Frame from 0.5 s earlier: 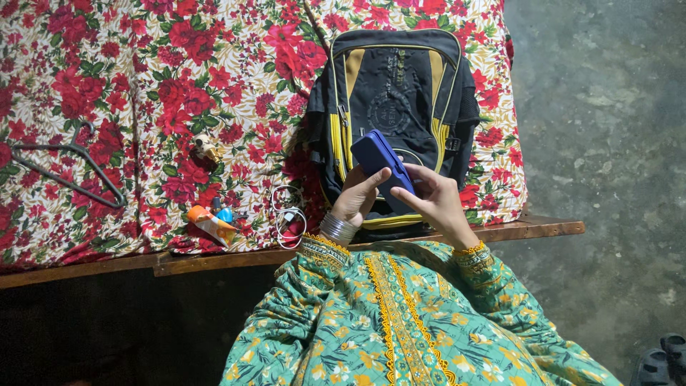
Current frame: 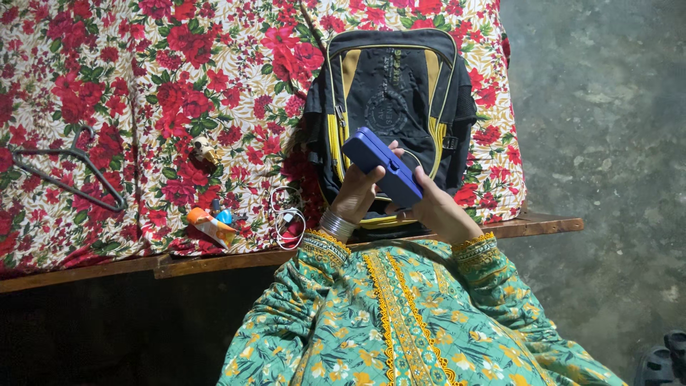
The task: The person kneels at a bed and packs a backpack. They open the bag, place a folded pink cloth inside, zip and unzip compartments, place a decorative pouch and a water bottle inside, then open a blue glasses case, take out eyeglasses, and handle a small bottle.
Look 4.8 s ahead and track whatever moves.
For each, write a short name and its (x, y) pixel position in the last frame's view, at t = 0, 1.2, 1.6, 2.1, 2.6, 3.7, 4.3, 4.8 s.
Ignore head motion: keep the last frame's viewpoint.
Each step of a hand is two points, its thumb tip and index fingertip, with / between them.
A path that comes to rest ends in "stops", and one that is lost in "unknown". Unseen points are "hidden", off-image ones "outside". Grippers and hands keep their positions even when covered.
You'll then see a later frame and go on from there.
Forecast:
blue glasses case: (383, 167) (462, 161) (465, 165) (470, 170) (482, 174) hidden hidden hidden
left hand: (382, 169)/(386, 143) (387, 193)/(388, 160) (392, 195)/(390, 144) (389, 164)/(384, 148) (383, 128)/(382, 133) (391, 137)/(384, 139) (370, 155)/(373, 154) (284, 178)/(279, 179)
right hand: (422, 172)/(391, 177) (482, 180)/(473, 173) (485, 183)/(480, 178) (489, 186)/(486, 182) (510, 190)/(501, 176) (401, 135)/(385, 133) (365, 211)/(378, 202) (290, 184)/(287, 175)

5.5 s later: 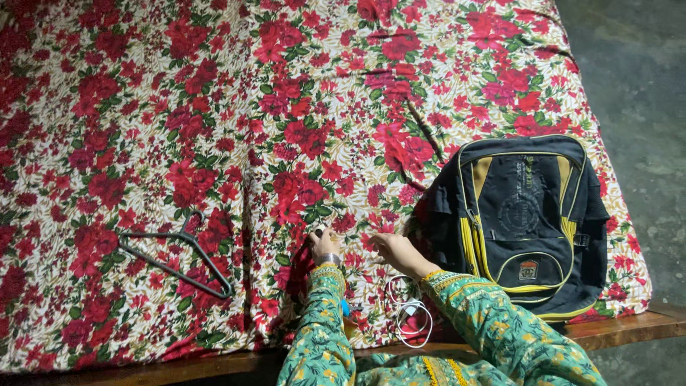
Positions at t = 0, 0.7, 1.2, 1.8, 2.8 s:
small cream bottle with gold cap: (320, 238) (400, 235) (561, 325) (671, 351) (634, 342)
left hand: (339, 236)/(329, 227) (395, 232)/(391, 212) (484, 270)/(499, 243) (521, 268)/(533, 255) (541, 276)/(542, 241)
right hand: (378, 246)/(370, 238) (411, 218)/(392, 221) (528, 270)/(476, 286) (532, 293)/(575, 267) (557, 274)/(533, 302)

